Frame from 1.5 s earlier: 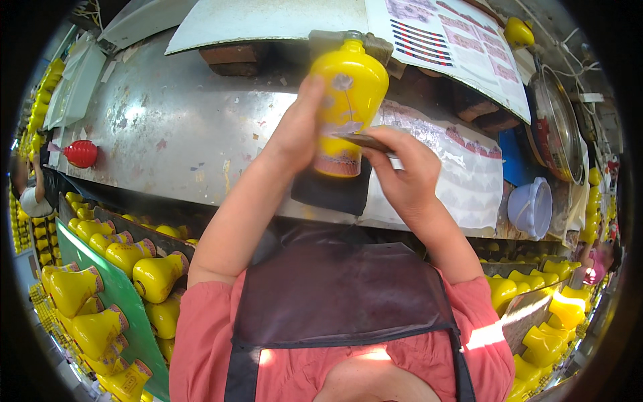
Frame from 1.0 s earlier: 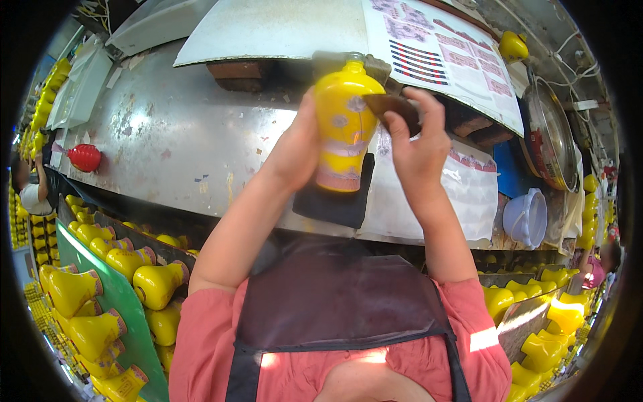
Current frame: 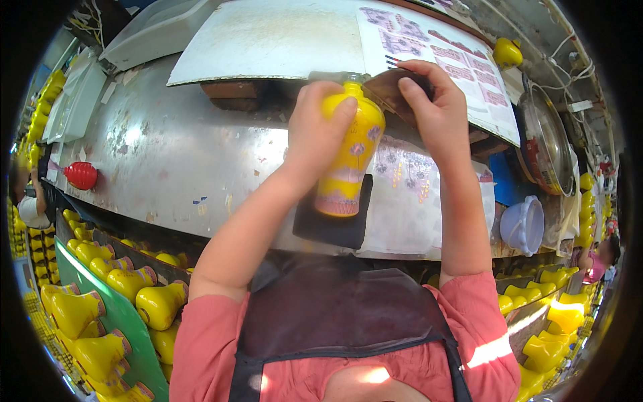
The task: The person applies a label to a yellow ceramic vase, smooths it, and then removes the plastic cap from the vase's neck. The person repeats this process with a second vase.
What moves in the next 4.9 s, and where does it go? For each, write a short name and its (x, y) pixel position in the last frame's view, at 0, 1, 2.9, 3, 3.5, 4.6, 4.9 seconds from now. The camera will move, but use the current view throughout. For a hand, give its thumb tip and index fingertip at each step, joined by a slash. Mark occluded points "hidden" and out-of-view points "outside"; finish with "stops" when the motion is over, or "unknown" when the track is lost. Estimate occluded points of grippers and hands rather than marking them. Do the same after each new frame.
yellow ceramic vase: (348, 147) (348, 165) (347, 175) (349, 171) (356, 72) (347, 155) (344, 147)
flat brown scraper: (394, 92) (399, 211) (416, 177) (407, 222) (408, 180) (393, 207) (380, 186)
left hand: (348, 104)/(336, 91) (312, 142)/(335, 129) (319, 133)/(339, 131) (314, 133)/(335, 118) (296, 45)/(315, 1) (312, 111)/(327, 93) (322, 100)/(326, 91)
right hand: (405, 79)/(399, 71) (380, 163)/(382, 122) (427, 154)/(419, 138) (383, 173)/(380, 149) (380, 110)/(372, 70) (362, 162)/(360, 144) (356, 139)/(374, 103)

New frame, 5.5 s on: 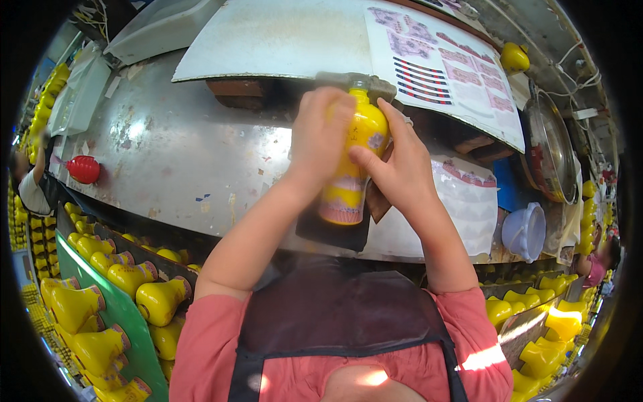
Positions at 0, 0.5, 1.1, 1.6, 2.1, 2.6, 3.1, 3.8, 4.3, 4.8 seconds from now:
flat brown scraper: (378, 199) (375, 200) (378, 200) (416, 144) (387, 93) (353, 141) (341, 208) (348, 196) (385, 202) (386, 227)
left hand: (346, 103)/(342, 98) (343, 103)/(343, 101) (339, 114)/(346, 106) (341, 134)/(338, 104) (359, 164)/(332, 102) (332, 129)/(325, 96) (339, 107)/(344, 100) (320, 113)/(331, 94) (314, 106)/(325, 100) (345, 142)/(308, 102)
right hand: (353, 151)/(380, 105) (351, 153)/(379, 104) (353, 155)/(381, 105) (439, 103)/(408, 107) (387, 91)/(384, 72) (367, 173)/(358, 161) (365, 202)/(352, 196) (368, 207)/(359, 199) (375, 157)/(372, 136) (377, 182)/(388, 151)

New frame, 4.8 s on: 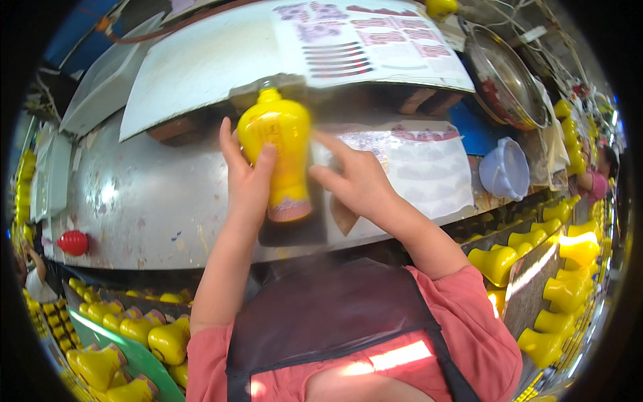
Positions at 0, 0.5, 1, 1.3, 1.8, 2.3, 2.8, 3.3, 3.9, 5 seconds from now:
yellow ceramic vase: (279, 151) (278, 150) (280, 149) (284, 149) (272, 154) (284, 152) (281, 166) (277, 178) (282, 181) (279, 198)
flat brown scraper: (345, 213) (382, 135) (373, 125) (368, 120) (363, 141) (328, 142) (338, 175) (333, 194) (347, 188) (348, 206)
dark blue and red label strip: (341, 74) (341, 74) (340, 79) (334, 79) (295, 98) (282, 101) (280, 125) (273, 144) (275, 147) (266, 177)
left hand: (274, 146)/(234, 121) (284, 155)/(233, 120) (287, 162)/(237, 120) (297, 163)/(241, 121) (259, 115)/(268, 93) (262, 103)/(262, 110) (261, 124)/(255, 123) (253, 135)/(246, 135) (257, 133)/(254, 133) (259, 157)/(252, 135)
right hand: (320, 173)/(324, 139) (378, 94)/(374, 73) (364, 81)/(358, 100) (361, 79)/(353, 93) (308, 89)/(309, 99) (296, 97)/(302, 102) (305, 124)/(311, 123) (301, 138)/(307, 137) (307, 142)/(310, 140) (294, 173)/(286, 136)

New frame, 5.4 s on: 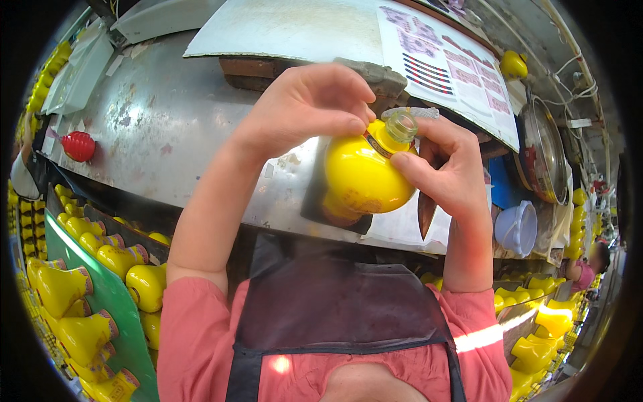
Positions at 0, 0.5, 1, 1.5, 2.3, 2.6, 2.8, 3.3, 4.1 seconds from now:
flat brown scraper: (426, 204) (428, 203) (428, 205) (428, 206) (416, 203) (418, 213) (413, 214) (414, 221) (415, 222)
dark blue and red label strip: (379, 148) (383, 151) (384, 152) (387, 151) (407, 136) (392, 142) (391, 144) (387, 156) (394, 161)
left hand: (359, 129)/(368, 101) (374, 125)/(384, 100) (377, 116)/(384, 97) (364, 146)/(370, 130) (406, 123)/(392, 97) (390, 93)/(390, 74) (378, 91)/(380, 80) (379, 140)/(373, 124) (386, 155)/(383, 140)
right hand: (396, 158)/(393, 130) (398, 160)/(394, 128) (399, 161)/(395, 131) (402, 161)/(397, 131) (393, 141)/(398, 124) (402, 146)/(402, 136) (399, 147)/(401, 136) (402, 159)/(402, 154) (403, 159)/(403, 150)

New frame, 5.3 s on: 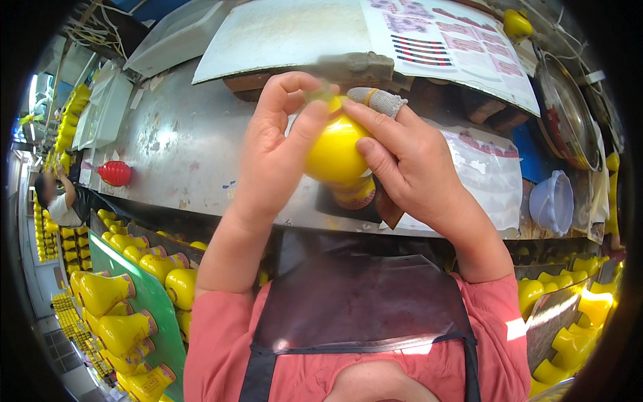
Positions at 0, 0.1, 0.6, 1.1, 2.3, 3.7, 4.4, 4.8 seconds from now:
yellow ceramic vase: (339, 149) (337, 150) (337, 147) (337, 146) (344, 148) (347, 153) stops
flat brown scraper: (390, 204) (388, 204) (390, 200) (386, 197) (404, 177) (399, 181) (407, 178) (412, 181)
dark blue and red label strip: (335, 116) (333, 115) (325, 114) hidden (342, 128) (347, 126) (351, 126) (356, 128)
left hand: (326, 108)/(321, 90) (329, 110)/(318, 87) (326, 116)/(312, 85) (329, 115)/(314, 86) (327, 110)/(330, 89) (331, 126)/(344, 89) (333, 123)/(348, 89) (337, 127)/(349, 85)
right hand: (364, 147)/(351, 111) (361, 149)/(350, 110) (357, 142)/(344, 101) (358, 146)/(342, 111) (369, 125)/(364, 100) (363, 123)/(372, 112) (369, 117)/(375, 108) (369, 114)/(374, 109)

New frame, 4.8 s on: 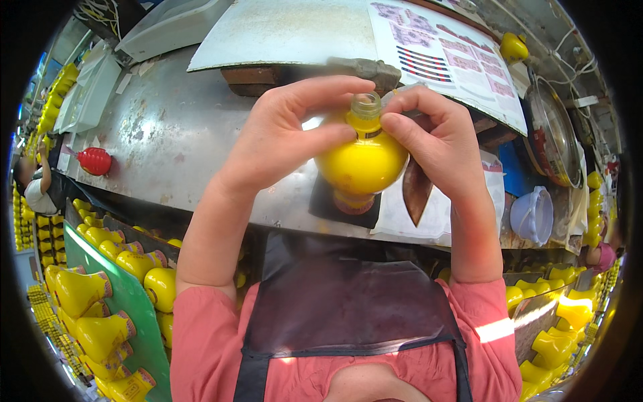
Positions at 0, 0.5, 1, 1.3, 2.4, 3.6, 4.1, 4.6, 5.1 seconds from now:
yellow ceramic vase: (361, 157) (361, 155) (360, 152) (361, 148) (360, 145) (361, 144) (364, 147) (360, 149) (360, 150)
flat brown scraper: (417, 189) (413, 191) (412, 185) (411, 180) (405, 172) (412, 171) (423, 170) (417, 169) (417, 172)
dark blue and red label strip: (368, 134) (367, 130) (366, 126) (367, 120) (367, 110) (370, 108) (365, 117) (362, 120) (362, 122)
left hand: (350, 130)/(366, 90) (366, 141)/(368, 89) (351, 128)/(367, 84) (353, 118)/(364, 82) (357, 112)/(364, 76) (361, 110)/(367, 77) (350, 107)/(363, 76) (348, 116)/(350, 79) (346, 117)/(350, 81)
right hand: (381, 121)/(386, 117) (385, 127)/(385, 118) (380, 119)/(379, 112) (380, 113)/(380, 108) (385, 105)/(387, 103) (386, 102)/(389, 100) (383, 109)/(389, 102) (381, 117)/(387, 106) (384, 120)/(389, 105)

